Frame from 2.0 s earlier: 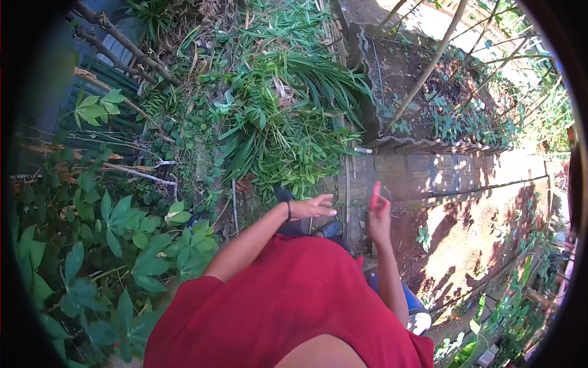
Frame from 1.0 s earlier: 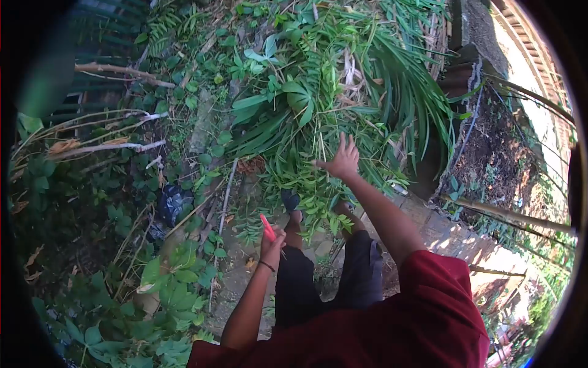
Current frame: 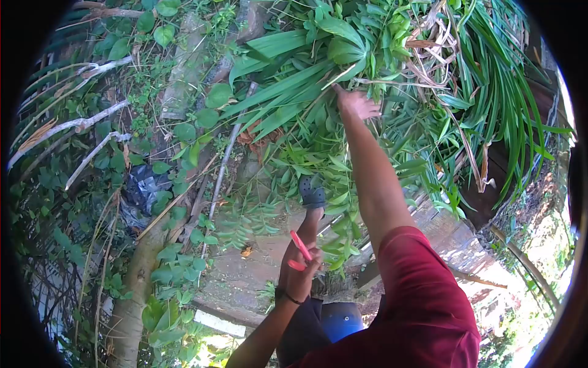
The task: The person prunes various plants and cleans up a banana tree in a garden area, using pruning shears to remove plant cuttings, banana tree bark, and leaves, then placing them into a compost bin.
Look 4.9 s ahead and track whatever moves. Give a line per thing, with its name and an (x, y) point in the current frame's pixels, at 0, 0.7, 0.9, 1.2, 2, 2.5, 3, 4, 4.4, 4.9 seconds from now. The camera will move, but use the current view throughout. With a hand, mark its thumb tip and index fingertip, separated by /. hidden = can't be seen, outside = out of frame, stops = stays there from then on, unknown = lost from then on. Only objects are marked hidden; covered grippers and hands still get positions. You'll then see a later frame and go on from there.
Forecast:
red-handled pruning shears: (300, 250) (309, 235) (291, 172) (329, 96) (314, 98) (354, 139) (351, 175) hidden hidden (320, 90)
bunch of cut leafy branches: (358, 92) (367, 88) (379, 88) (392, 93) (374, 103) (396, 117) (397, 128) hidden hidden (543, 137)
left hand: (319, 259)/(314, 245) (326, 245)/(322, 233) (303, 181)/(297, 171) (329, 105)/(325, 93) (324, 107)/(319, 102) (358, 153)/(345, 143) (356, 190)/(344, 177) unknown
right hand: (335, 85)/(371, 93) (351, 92)/(366, 97) (368, 95)/(383, 101) (384, 105)/(398, 109) (350, 113)/(357, 109) (386, 136)/(378, 138) (386, 169)/(386, 161) unknown

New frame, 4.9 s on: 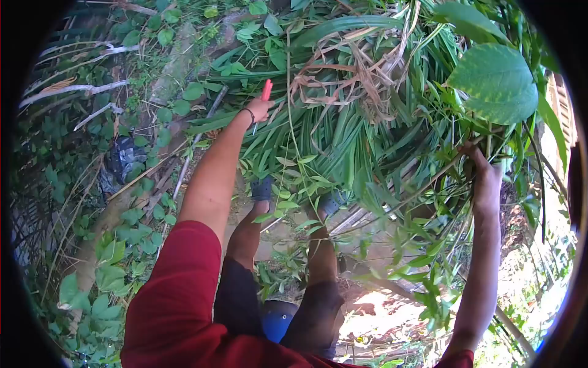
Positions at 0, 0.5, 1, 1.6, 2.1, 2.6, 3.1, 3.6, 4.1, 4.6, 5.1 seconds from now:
red-handled pruning shears: (266, 94) (296, 85) (381, 165) (415, 198) (438, 224) (438, 185) (404, 122) (365, 71) (300, 7) outside (329, 16)
bunch of cut leafy branches: (478, 143) (436, 147) (435, 146) (448, 165) (473, 193) (460, 176) (424, 105) (386, 75) (400, 89) (391, 79) (380, 87)
left hand: (273, 103)/(270, 104) (300, 91)/(297, 87) (383, 167)/(379, 157) (408, 197)/(410, 184) (431, 235)/(440, 208) (448, 193)/(446, 193) (421, 117)/(418, 126) (379, 75)/(380, 78) (296, 15)/(300, 14) (326, 7)/(319, 4) (334, 22)/(328, 26)
right hand: (472, 147)/(465, 149) (420, 159)/(417, 157) (415, 173)/(409, 169) (426, 195)/(414, 199) (459, 220)/(453, 210) (439, 216)/(438, 206) (390, 132)/(399, 123) (355, 87)/(364, 89) (381, 98)/(391, 110) (371, 91)/(375, 98) (356, 94)/(365, 108)

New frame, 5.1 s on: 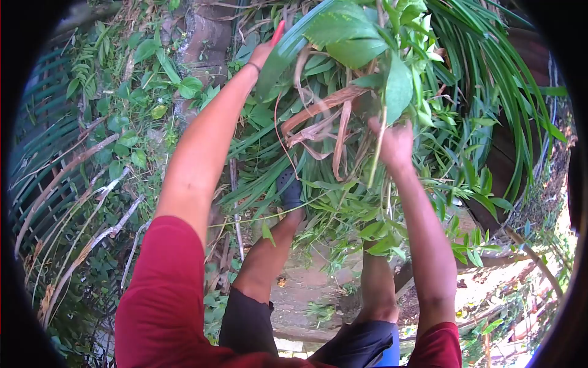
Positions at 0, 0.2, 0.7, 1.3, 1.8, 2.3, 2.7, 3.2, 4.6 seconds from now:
red-handled pruning shears: (277, 36) (272, 62) (388, 149) (467, 248) (478, 251) (480, 261) (481, 258) (481, 256) (469, 248)
bunch of cut leafy branches: (390, 97) (401, 109) (510, 237) (500, 203) (511, 220) (514, 228) (511, 224) (509, 221) (504, 212)
left hand: (287, 40)/(285, 47) (284, 72)/(291, 87) (469, 343)/(479, 322) (466, 268)/(465, 237) (478, 266)/(473, 240) (479, 271)/(478, 247) (476, 268)/(477, 245) (473, 267)/(474, 240) (462, 261)/(462, 233)
right hand: (366, 125)/(385, 134) (384, 160)/(394, 172) (454, 296)/(470, 274) (476, 241)/(466, 234) (504, 257)/(495, 244) (495, 258)/(492, 246) (495, 250)/(491, 242) (496, 246)/(487, 235) (492, 236)/(485, 227)

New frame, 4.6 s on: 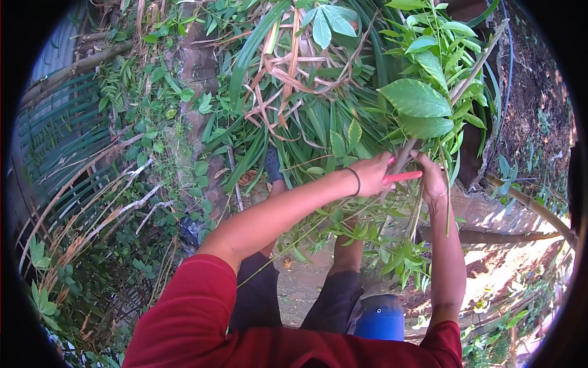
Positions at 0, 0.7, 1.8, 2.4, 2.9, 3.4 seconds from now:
red-handled pruning shears: (397, 172) (332, 129) (437, 159) (431, 135) (444, 24) (436, 12)
bunch of cut leafy branches: (427, 129) (403, 124) (449, 145) (485, 202) (471, 197) (472, 195)
cluster of long pandan leaves: (387, 23) (387, 23) (387, 23) (387, 23) (387, 23) (432, 51)
left hand: (390, 185)/(384, 158) (335, 151)/(341, 142) (444, 169)/(441, 162) (415, 135)/(420, 125) (431, 19)/(435, 15) (421, 15)/(431, 5)
right hand: (414, 153)/(411, 149) (401, 144)/(392, 143) (422, 186)/(419, 179) (454, 229)/(457, 217) (445, 214)/(448, 200) (440, 215)/(444, 203)

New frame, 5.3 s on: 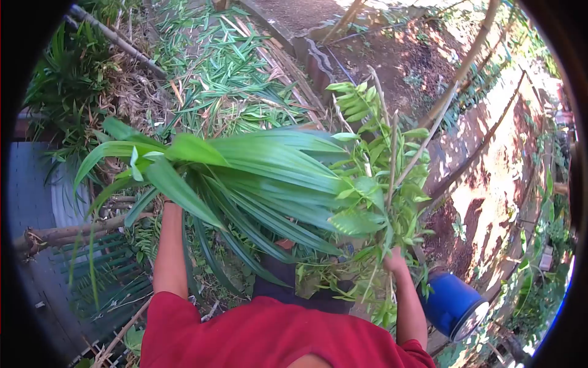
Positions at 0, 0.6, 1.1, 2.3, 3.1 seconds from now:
bunch of cut leafy branches: (381, 202) (452, 298) outside outside outside
cluster of long pandan leaves: (216, 170) (289, 187) (364, 239) (415, 267) (427, 287)
left hand: (170, 172)/(174, 168) (225, 202)/(223, 201) (360, 221)/(364, 220) (428, 251)/(426, 252) (424, 296)/(422, 298)
right hand: (379, 251)/(383, 252) (425, 333)/(430, 327) outside outside outside

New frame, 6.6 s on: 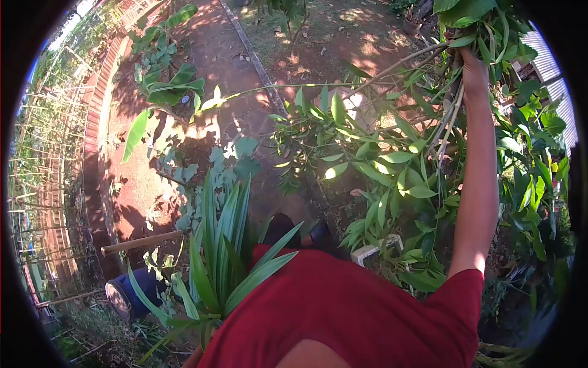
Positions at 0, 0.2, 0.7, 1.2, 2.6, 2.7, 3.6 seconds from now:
bunch of cut leafy branches: (455, 64) (458, 28) (475, 23) (486, 48) (468, 19) (461, 17) outside
cluster of long pandan leaves: hidden hidden hidden (258, 137) (388, 8) (384, 5) outside
right hand: (453, 42)/(446, 38) (461, 6)/outside (483, 16)/(481, 17) (489, 48)/(489, 51) (477, 28)/(477, 31) (472, 26)/(472, 28) outside

